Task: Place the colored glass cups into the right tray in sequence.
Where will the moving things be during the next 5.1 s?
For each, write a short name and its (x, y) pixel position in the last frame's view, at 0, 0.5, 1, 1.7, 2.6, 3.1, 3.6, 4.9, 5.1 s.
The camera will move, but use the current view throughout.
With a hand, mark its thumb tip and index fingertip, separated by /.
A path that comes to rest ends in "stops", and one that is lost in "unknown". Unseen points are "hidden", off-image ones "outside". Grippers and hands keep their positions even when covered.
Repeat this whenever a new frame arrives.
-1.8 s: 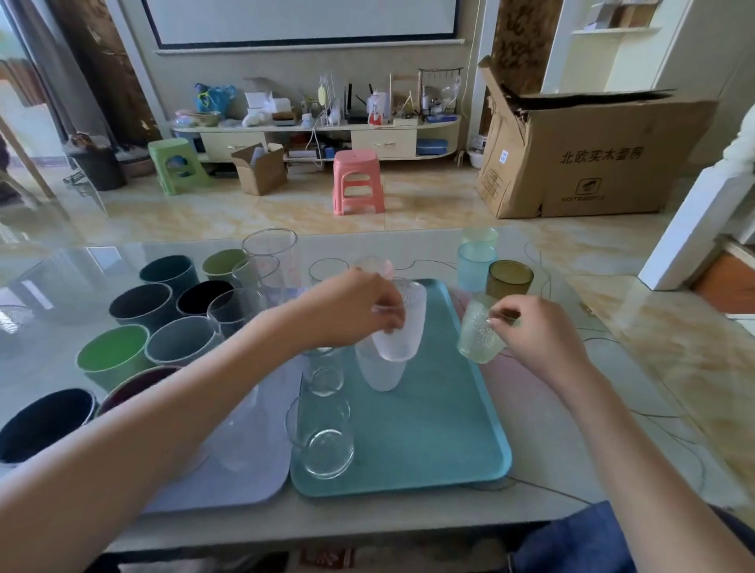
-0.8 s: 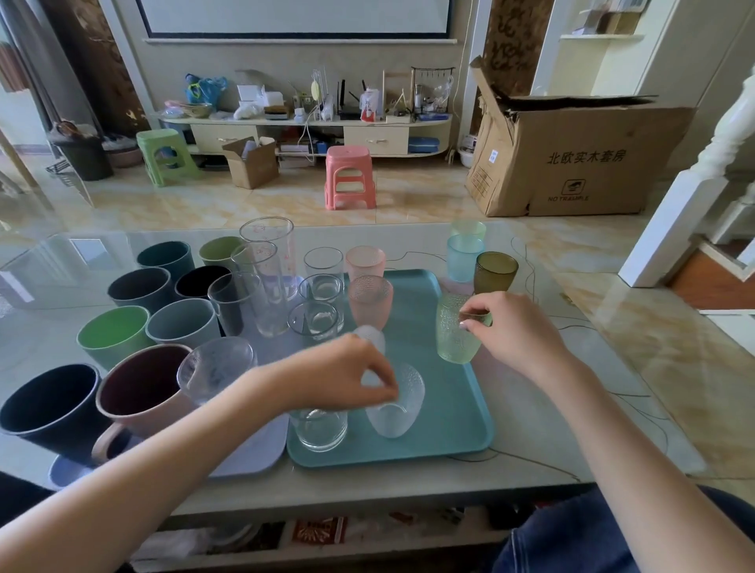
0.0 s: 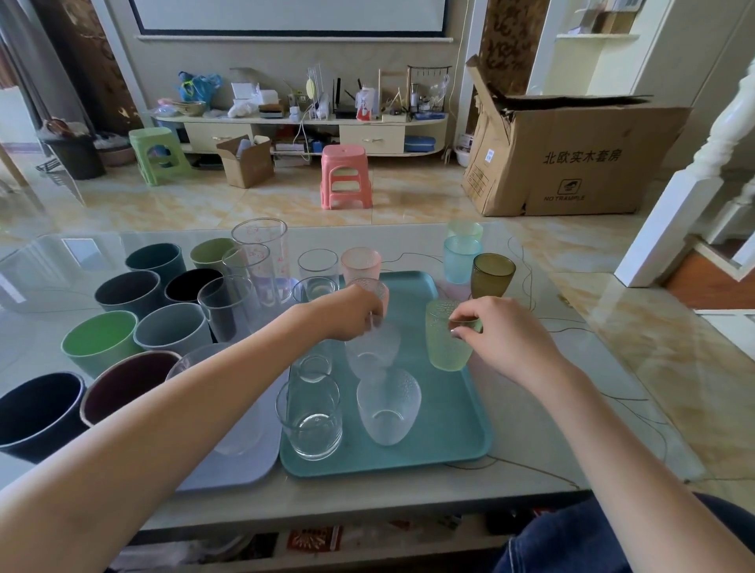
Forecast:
small pale green cup: (447, 336) (441, 340) (438, 346) (439, 349) (431, 272) (416, 260) (422, 257) stops
amber textured cup: (492, 275) (492, 275) (492, 275) (492, 275) (492, 275) (492, 275) (500, 276) (413, 297) (418, 297)
blue textured cup: (460, 260) (460, 260) (460, 260) (460, 260) (460, 260) (460, 260) (460, 260) (386, 254) (401, 256)
wide green textured cup: (465, 230) (465, 230) (465, 230) (465, 230) (465, 230) (465, 230) (465, 230) (364, 202) (378, 208)
left hand: (360, 317)/(375, 325) (371, 302)/(373, 311) (397, 372)/(396, 367) (376, 324)/(384, 319) (368, 257)/(370, 266) (399, 236)/(419, 238) (457, 239)/(472, 219) (379, 229)/(370, 229) (391, 232)/(380, 232)
right hand: (454, 325)/(446, 320) (446, 330)/(439, 326) (444, 334)/(437, 332) (446, 335)/(436, 334) (439, 278)/(437, 273) (447, 261)/(443, 238) (493, 288)/(494, 287) (418, 304)/(420, 299) (414, 295)/(419, 231)

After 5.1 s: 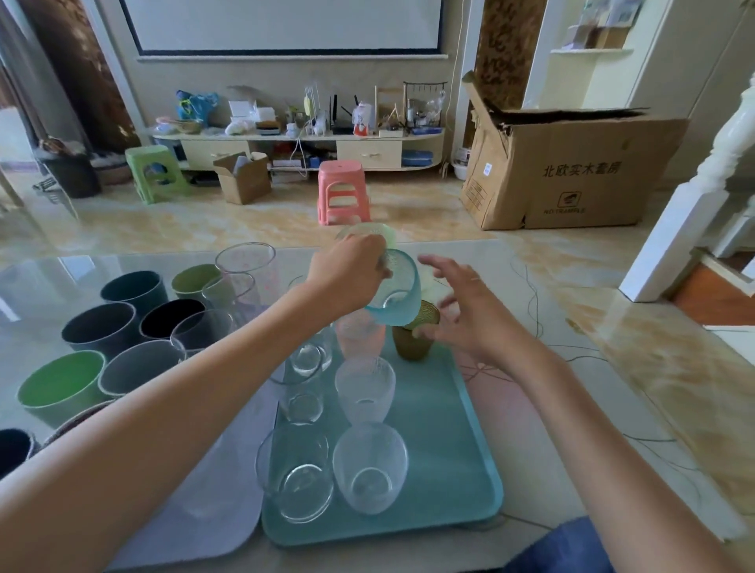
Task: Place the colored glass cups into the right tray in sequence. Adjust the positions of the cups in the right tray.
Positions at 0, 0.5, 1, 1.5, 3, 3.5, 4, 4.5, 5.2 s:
blue textured cup: (395, 289) (458, 343) (432, 376) (439, 408) stops
wide green textured cup: (369, 236) (404, 291) (408, 290) (480, 344) (476, 433) stops
teal tray: (382, 416) (382, 416) (382, 416) (382, 416) (385, 399) (415, 410) (419, 393) (417, 385) (411, 382)
left hand: (385, 260)/(373, 260) (432, 267)/(395, 282) (435, 282)/(398, 294) (500, 354)/(479, 344) (265, 526)/(258, 517) (289, 501)/(298, 467) (298, 449)/(312, 460) (334, 380)/(341, 365) (289, 334)/(310, 330)
right hand: (411, 330)/(415, 259) (443, 360)/(448, 300) (427, 395)/(434, 330) (482, 313)/(466, 318) (462, 446)/(475, 452) (514, 465)/(522, 438) (523, 448)/(524, 413) (512, 422)/(516, 395) (542, 339)/(526, 344)

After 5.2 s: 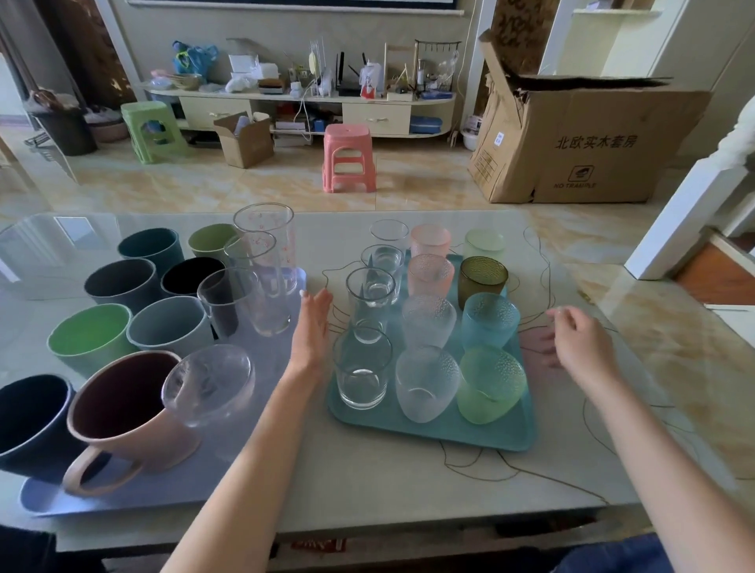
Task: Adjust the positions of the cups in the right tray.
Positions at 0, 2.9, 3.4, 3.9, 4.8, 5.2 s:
left hand: (310, 295)/(328, 293) (361, 250)/(385, 254) (367, 265)/(383, 263) (355, 263)/(377, 265) (357, 336)/(343, 319) (355, 352)/(359, 344)
right hand: (560, 307)/(543, 313) (516, 256)/(500, 248) (533, 274)/(512, 264) (536, 280)/(516, 269) (495, 354)/(498, 370) (512, 351)/(507, 361)

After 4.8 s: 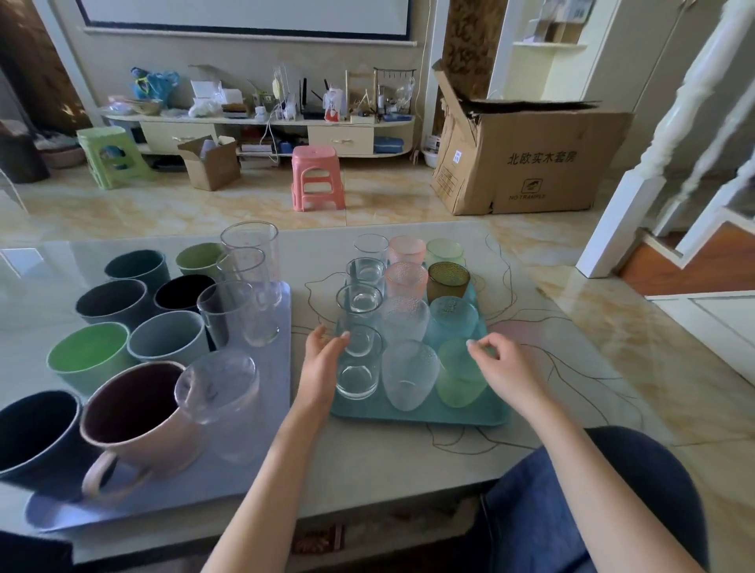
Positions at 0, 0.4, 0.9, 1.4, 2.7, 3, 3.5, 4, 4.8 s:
wide green textured cup: (461, 372) (461, 368) (466, 355) stops
left hand: (348, 334)/(332, 322) (347, 348)/(349, 342) (340, 347)/(348, 343) (340, 340)/(349, 339) (353, 292)/(361, 289) (342, 295)/(350, 293) (343, 289)/(345, 292) stops
right hand: (469, 340)/(473, 354) (483, 336)/(479, 346) (400, 387)/(406, 374) (395, 376)/(401, 368) (468, 303)/(471, 315) (466, 305)/(465, 311) (438, 290)/(439, 284) (404, 318)/(405, 318) (432, 326)/(441, 327)

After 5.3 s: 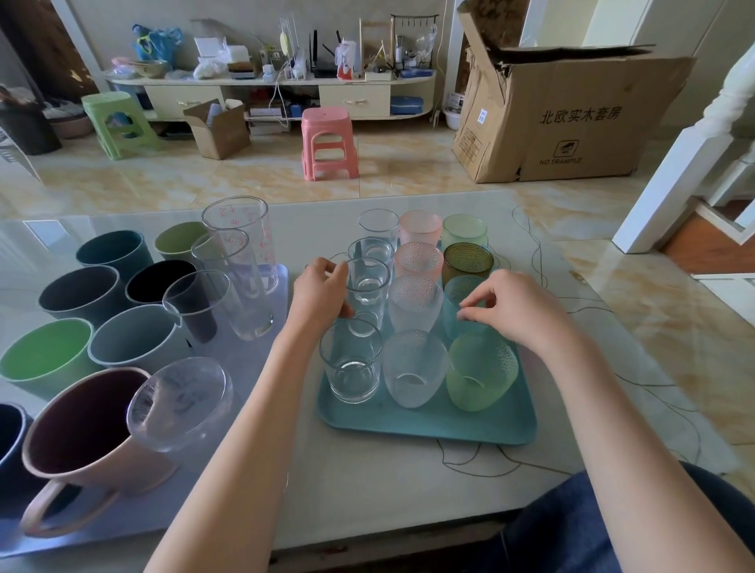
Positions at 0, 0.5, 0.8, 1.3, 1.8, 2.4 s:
wide frosted white cup: (414, 369) (414, 369) (414, 369) (405, 369) (407, 353) (417, 353)
wide green textured cup: (480, 371) (482, 370) (483, 349) (487, 342) stops
wide clear glass: (352, 362) (352, 361) (356, 350) stops
left hand: (340, 264)/(342, 274) (354, 319)/(346, 313) (345, 316)/(347, 316) (338, 311)/(339, 311) (338, 315)/(340, 316) (326, 362)/(336, 327)
right hand: (453, 309)/(458, 308) (489, 349)/(502, 336) (499, 329)/(505, 326) (406, 408)/(405, 381) (410, 369)/(408, 360) (503, 362)/(523, 376)

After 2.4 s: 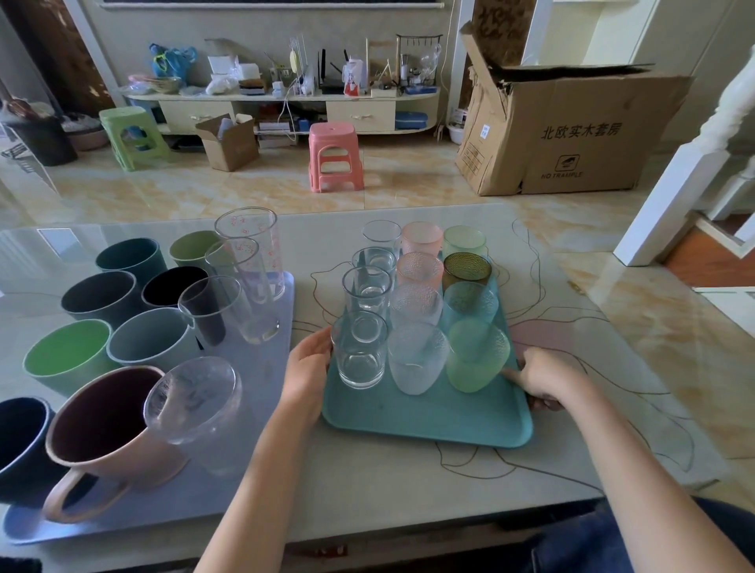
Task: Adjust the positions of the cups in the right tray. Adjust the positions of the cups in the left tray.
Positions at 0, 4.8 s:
teal tray: (426, 343) (487, 324)

